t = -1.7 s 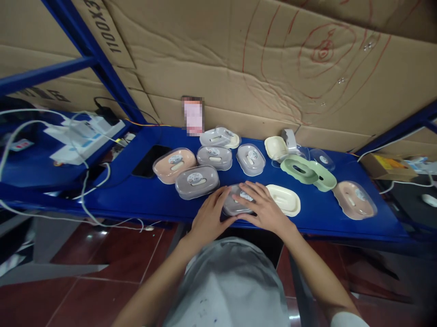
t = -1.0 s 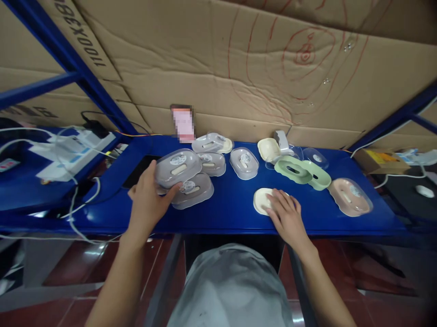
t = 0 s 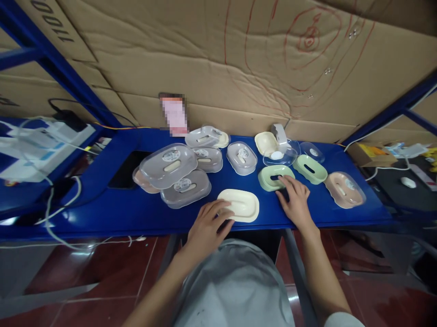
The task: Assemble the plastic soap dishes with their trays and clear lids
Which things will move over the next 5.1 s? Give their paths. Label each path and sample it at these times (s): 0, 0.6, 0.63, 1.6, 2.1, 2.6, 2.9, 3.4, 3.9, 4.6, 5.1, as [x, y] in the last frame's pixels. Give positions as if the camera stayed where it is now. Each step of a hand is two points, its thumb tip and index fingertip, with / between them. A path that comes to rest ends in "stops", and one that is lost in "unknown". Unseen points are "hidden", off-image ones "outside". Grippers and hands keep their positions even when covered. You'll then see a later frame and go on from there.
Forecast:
cream soap dish base: [239, 205] hidden hidden [240, 215] hidden hidden hidden hidden hidden hidden hidden
green slotted soap dish tray: [276, 177] [237, 202] [237, 203] [237, 199] [239, 204] [234, 209] [234, 208] [274, 171] stops
clear lid with sticker: [279, 156] [275, 174] [275, 174] [275, 174] [275, 179] [236, 204] [236, 203] [277, 167] stops
gray slotted soap dish tray: [281, 135] [281, 135] [281, 135] [281, 135] [281, 135] [281, 135] [281, 135] [281, 135] [273, 147] [232, 206] [229, 205]
cream soap dish base: [266, 144] [266, 144] [266, 144] [266, 144] [266, 144] [266, 144] [266, 144] [266, 144] [266, 144] [256, 142] [255, 195]
left hand: [230, 220]/[234, 217] [229, 219]/[235, 205] [229, 219]/[234, 206] [233, 217]/[233, 203] [231, 220]/[231, 201] [229, 222]/[223, 193] [227, 220]/[227, 195] [227, 219]/[232, 206] [227, 219]/[232, 204] [231, 223]/[238, 211] [229, 222]/[234, 212]
right hand: [280, 189]/[278, 178] [250, 215]/[239, 204] [254, 212]/[244, 199] [255, 214]/[248, 195] [269, 194]/[274, 177] [253, 223]/[238, 214] [246, 224]/[237, 213] [280, 171]/[280, 155] [283, 155]/[277, 151] [256, 151]/[255, 150] [276, 190]/[271, 192]

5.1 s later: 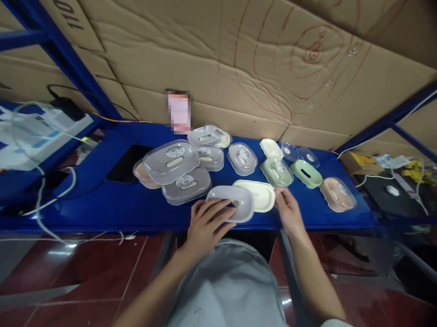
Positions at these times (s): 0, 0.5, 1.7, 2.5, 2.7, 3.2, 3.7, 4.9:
gray slotted soap dish tray: [231, 203] [239, 190] [239, 201] [235, 202] [237, 198] [255, 143] [255, 147] [255, 147]
cream soap dish base: [256, 195] [248, 210] hidden hidden hidden hidden hidden hidden
clear lid with sticker: [289, 152] [289, 152] [270, 168] [236, 195] [239, 193] [255, 139] [257, 143] [257, 143]
cream soap dish base: [271, 149] [271, 149] [271, 149] [271, 149] [271, 149] [271, 149] [274, 146] [243, 204]
left hand: [230, 220]/[235, 211] [237, 205]/[244, 196] [229, 216]/[235, 195] [228, 213]/[234, 196] [229, 213]/[231, 191] [226, 210]/[230, 196] [227, 210]/[230, 201] [226, 217]/[234, 207]
right hand: [276, 191]/[271, 193] [247, 213]/[257, 186] [294, 174]/[286, 168] [241, 217]/[234, 197] [246, 213]/[241, 193] [252, 144]/[256, 135] [272, 151]/[275, 147] [301, 181]/[303, 175]

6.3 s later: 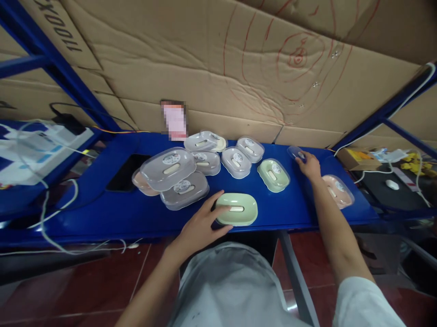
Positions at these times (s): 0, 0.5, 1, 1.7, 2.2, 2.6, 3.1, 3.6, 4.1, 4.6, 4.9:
green slotted soap dish tray: [273, 175] [273, 175] [273, 175] [273, 175] [279, 163] [283, 149] stops
clear lid with sticker: [275, 170] [275, 170] [275, 170] [275, 170] [280, 159] [284, 146] stops
green slotted soap dish tray: [236, 209] [235, 209] [233, 211] [233, 210] [275, 182] [275, 162] stops
clear lid with sticker: [298, 154] [241, 199] [238, 208] [238, 206] [279, 179] [279, 159] stops
pink soap dish with clear lid: [338, 192] [338, 192] [338, 192] [338, 192] [338, 192] [331, 189] [305, 176] stops
gray slotted soap dish tray: [201, 142] [201, 142] [201, 142] [201, 142] [201, 142] [201, 142] [201, 142] [198, 142] [199, 146] [205, 128] [239, 183]
cream soap dish base: [220, 144] [220, 144] [220, 144] [220, 144] [220, 144] [220, 144] [220, 144] [214, 143] [209, 143] [203, 143] [221, 193]
clear lid with sticker: [210, 139] [210, 139] [210, 139] [210, 139] [210, 139] [210, 139] [210, 139] hidden hidden hidden [254, 170]
left hand: [228, 225]/[231, 210] [228, 225]/[225, 192] [229, 224]/[229, 196] [228, 224]/[227, 197] [226, 219]/[231, 200] [226, 218]/[230, 207] [226, 217]/[230, 208] [226, 218]/[230, 209] [225, 219]/[230, 209] [225, 218]/[230, 208] [224, 223]/[222, 208]
right hand: [295, 155]/[301, 152] [256, 214]/[251, 201] [244, 224]/[240, 209] [245, 225]/[237, 212] [280, 192]/[279, 179] [327, 186]/[344, 175] [241, 160]/[238, 144] [214, 150]/[206, 143] [213, 153]/[205, 147] [218, 132]/[213, 128] [251, 180]/[238, 176]

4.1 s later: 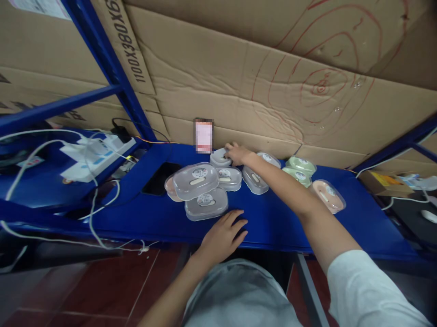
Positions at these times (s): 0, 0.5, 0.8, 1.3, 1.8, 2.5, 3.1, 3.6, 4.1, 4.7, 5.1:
gray slotted soap dish tray: [221, 158] [229, 143] [262, 197] [273, 221] [280, 206] [258, 216] [253, 219] [254, 222] [253, 222] [301, 212] [286, 194]
cream soap dish base: [231, 157] [227, 156] [244, 205] [261, 223] [262, 218] hidden hidden hidden hidden hidden hidden
clear lid with sticker: hidden hidden [277, 185] [292, 208] [302, 202] [302, 202] [298, 205] [280, 207] [256, 217] [304, 210] [290, 191]
left hand: [244, 232]/[248, 222] [244, 231]/[248, 221] [245, 236]/[245, 220] [257, 240]/[260, 219] [258, 239]/[261, 224] [248, 239]/[256, 225] [246, 234]/[246, 223] [244, 236]/[244, 210] [245, 236]/[245, 210] [207, 229]/[213, 213] [206, 226]/[209, 207]
right hand: [233, 165]/[226, 160] [241, 147]/[236, 143] [273, 195]/[260, 190] [279, 232]/[267, 222] [281, 222]/[276, 208] [259, 240]/[251, 227] [293, 219]/[297, 201] [289, 222]/[287, 206] [263, 237]/[257, 219] [300, 227]/[306, 209] [291, 208]/[291, 190]

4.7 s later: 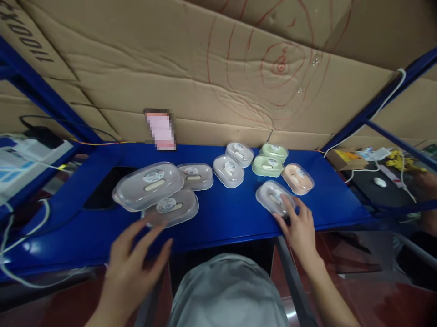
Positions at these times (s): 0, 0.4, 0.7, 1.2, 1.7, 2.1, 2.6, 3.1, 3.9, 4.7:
gray slotted soap dish tray: [150, 186] [150, 186] [151, 183] [198, 155] [201, 153] [201, 149] [205, 150] [203, 150] [208, 150] [219, 140]
clear lid with sticker: [152, 180] [152, 180] [152, 178] [199, 150] [202, 147] [202, 142] [202, 140] [192, 141] stops
gray slotted soap dish tray: [239, 154] [239, 154] [239, 154] [238, 151] [239, 150] [235, 137] stops
clear lid with sticker: [240, 150] [240, 150] [240, 150] [238, 147] [239, 147] [233, 132] stops
gray slotted soap dish tray: [274, 199] [260, 182] [257, 172] stops
clear lid with sticker: [277, 197] [263, 180] [260, 173] stops
clear lid with sticker: [229, 168] [229, 168] [229, 168] [229, 168] [229, 168] [229, 168] [227, 165] [227, 152] hidden [237, 156]
left hand: [171, 239]/[172, 221] [171, 234]/[170, 215] [154, 198]/[141, 171] [197, 160]/[193, 143] [202, 156]/[198, 141] [202, 153]/[200, 142] [199, 149]/[198, 142] [196, 152]/[197, 149] [210, 157]/[211, 154] [192, 184]/[197, 172]
right hand: [274, 214]/[279, 196] [265, 197]/[264, 179] [252, 167]/[248, 157] [243, 156]/[240, 148] [248, 157]/[240, 147] [234, 155]/[230, 152] [238, 174]/[224, 164] [239, 158]/[228, 152] unknown

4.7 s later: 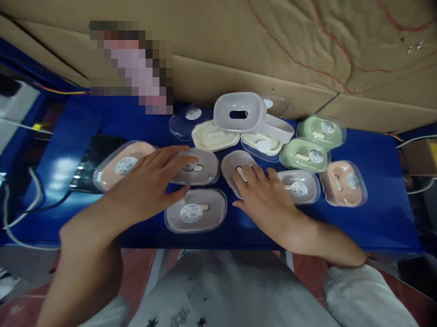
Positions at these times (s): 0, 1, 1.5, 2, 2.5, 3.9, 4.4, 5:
gray slotted soap dish tray: [240, 173] [267, 158] stops
gray slotted soap dish tray: [196, 168] [198, 165] [199, 164] [215, 128] [189, 112] stops
clear lid with sticker: [190, 165] [173, 139] [173, 139] [173, 139] [173, 139] [173, 139] [173, 139] hidden
gray slotted soap dish tray: [196, 211] [196, 211] [205, 220] [222, 204] [224, 198] [219, 208] [219, 202] [165, 144]
clear lid with sticker: [192, 213] [192, 213] [203, 222] [220, 206] [222, 199] [235, 150] [227, 138] [227, 138]
pink slotted soap dish tray: [123, 166] [123, 166] [123, 166] [123, 166] [133, 176] [115, 160] [107, 155] [107, 155]
clear lid with sticker: [125, 165] [125, 165] [125, 165] [125, 165] [127, 172] hidden [119, 181] [119, 181]
right hand: [243, 193]/[237, 177] [237, 196]/[218, 187] [220, 240]/[203, 213] [230, 224]/[222, 200] [232, 216]/[224, 201] [243, 185]/[220, 179] [231, 218]/[221, 209] [262, 189]/[251, 170]

